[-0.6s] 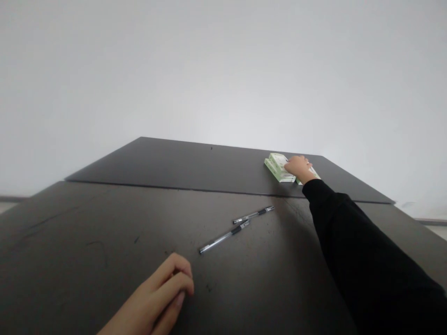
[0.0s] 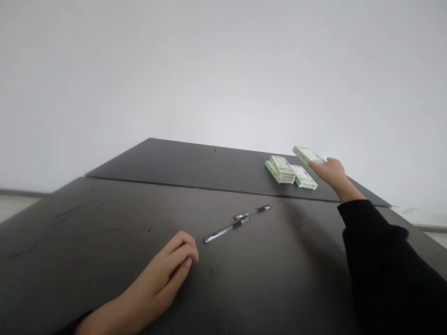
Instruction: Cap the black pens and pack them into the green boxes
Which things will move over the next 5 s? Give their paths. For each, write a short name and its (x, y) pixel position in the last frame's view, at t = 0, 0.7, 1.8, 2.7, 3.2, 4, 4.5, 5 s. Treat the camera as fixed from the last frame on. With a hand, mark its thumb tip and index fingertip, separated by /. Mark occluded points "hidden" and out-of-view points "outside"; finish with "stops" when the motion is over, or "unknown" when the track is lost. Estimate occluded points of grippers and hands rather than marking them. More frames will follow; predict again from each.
green and white pen box: (285, 188) (195, 256) (178, 283) (169, 313) (171, 307) outside (182, 306) (190, 301)
black pen with clear barrel: (252, 212) (252, 212) (252, 212) (253, 209) (267, 221) hidden hidden hidden
left hand: (191, 258)/(195, 267) (203, 231)/(201, 214) (205, 301)/(218, 246) (211, 315)/(218, 254) (209, 312)/(217, 233) outside/(224, 260) (215, 306)/(195, 250) (222, 287)/(197, 223)

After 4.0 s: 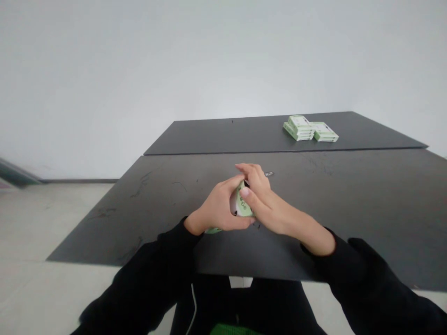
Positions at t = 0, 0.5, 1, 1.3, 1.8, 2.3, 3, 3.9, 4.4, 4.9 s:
green and white pen box: (232, 207) (231, 190) (234, 188) (233, 187) (220, 182) (226, 188) (231, 188) (341, 108) (342, 129) (348, 130)
left hand: (253, 217)/(254, 180) (252, 196)/(236, 170) (254, 196)/(235, 156) (259, 198)/(226, 152) (250, 183)/(223, 147) (238, 182)/(238, 168) (224, 165)/(219, 164) unknown
right hand: (242, 186)/(234, 167) (250, 183)/(239, 171) (248, 179)/(232, 157) (246, 171)/(232, 159) (238, 169)/(221, 156) (246, 174)/(225, 174) (232, 206)/(253, 154) (333, 107)/(339, 108) (331, 125)/(336, 129) (324, 131)/(344, 126)

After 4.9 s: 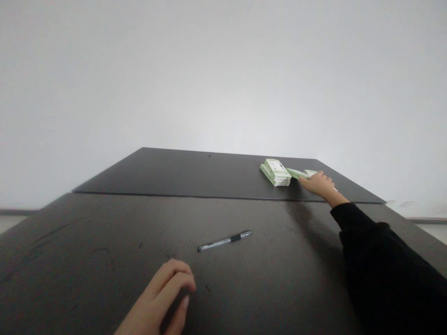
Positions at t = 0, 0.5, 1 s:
green and white pen box: (300, 175) (181, 260) (157, 276)
left hand: (184, 294)/(193, 296) (193, 233)/(205, 214) (195, 261)/(165, 212)
right hand: (298, 178)/(314, 175) (216, 298)/(236, 219) (177, 304)/(180, 281)

